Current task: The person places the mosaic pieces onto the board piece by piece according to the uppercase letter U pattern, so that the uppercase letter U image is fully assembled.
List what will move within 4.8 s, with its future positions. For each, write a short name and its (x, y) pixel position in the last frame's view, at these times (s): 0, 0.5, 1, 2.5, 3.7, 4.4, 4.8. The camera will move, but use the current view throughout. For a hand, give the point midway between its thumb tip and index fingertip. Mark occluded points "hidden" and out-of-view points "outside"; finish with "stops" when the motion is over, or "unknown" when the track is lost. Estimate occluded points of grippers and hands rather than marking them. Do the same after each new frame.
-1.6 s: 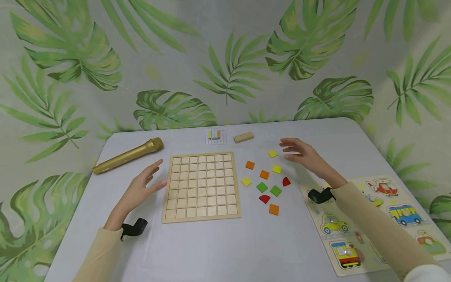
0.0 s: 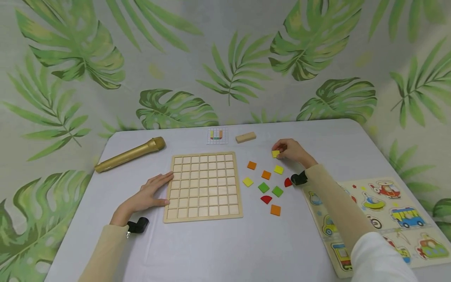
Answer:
yellow square tile: (276, 154) (273, 154) (238, 154) (185, 167) stops
right hand: (278, 153) (276, 151) (241, 151) (190, 164) (269, 153) (282, 162) (281, 168)

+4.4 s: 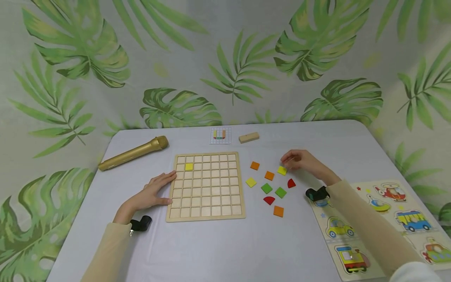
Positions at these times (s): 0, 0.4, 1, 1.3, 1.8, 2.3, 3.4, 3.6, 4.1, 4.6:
yellow square tile: (282, 170) (281, 170) (281, 170) (273, 167) (237, 165) (203, 167) (187, 174) stops
right hand: (285, 163) (284, 169) (284, 168) (275, 163) (240, 161) (205, 165) (192, 170) (199, 166) (235, 159) (260, 159)

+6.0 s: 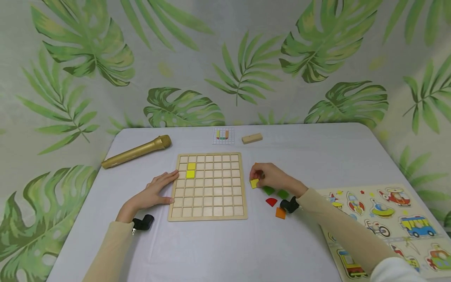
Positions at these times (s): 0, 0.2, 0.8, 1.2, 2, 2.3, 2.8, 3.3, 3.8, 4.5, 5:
yellow square tile: (254, 183) (254, 183) (234, 178) (209, 178) (189, 183) stops
right hand: (256, 182) (257, 181) (236, 175) (212, 175) (193, 179) (194, 179) (214, 169) (248, 160) (273, 160) (293, 178) (295, 184)

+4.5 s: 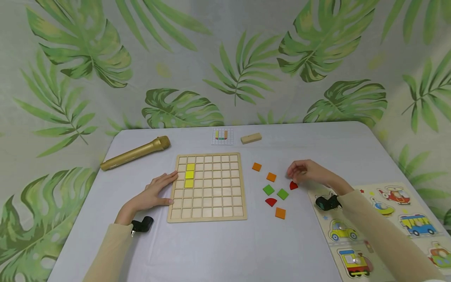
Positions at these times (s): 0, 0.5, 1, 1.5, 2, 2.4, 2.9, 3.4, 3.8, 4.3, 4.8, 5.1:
red quarter-circle tile: (293, 186) (293, 185) (288, 181) (264, 174) (226, 175) (201, 183) (189, 191) stops
right hand: (293, 178) (294, 184) (291, 180) (266, 171) (228, 172) (203, 179) (191, 188) (190, 190) (201, 182) (238, 173) (265, 172) (272, 175)

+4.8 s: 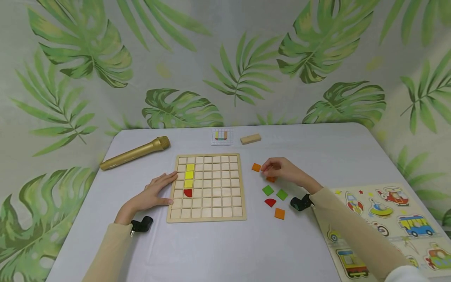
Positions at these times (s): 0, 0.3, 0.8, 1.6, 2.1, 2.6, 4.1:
green square tile: (268, 190) (268, 190) (267, 190) (265, 188) (239, 186) (207, 190) (197, 193)
right hand: (265, 172) (272, 176) (270, 186) (266, 185) (241, 182) (210, 186) (232, 181)

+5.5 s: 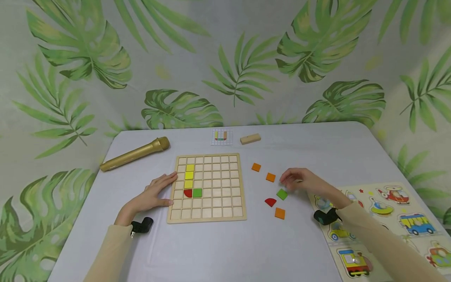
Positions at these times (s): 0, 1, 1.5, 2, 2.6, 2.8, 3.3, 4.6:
green square tile: (282, 194) (279, 190) (254, 186) (224, 186) (206, 192) stops
right hand: (285, 184) (281, 187) (257, 182) (226, 182) (209, 189) (210, 189) (216, 184) (273, 189)

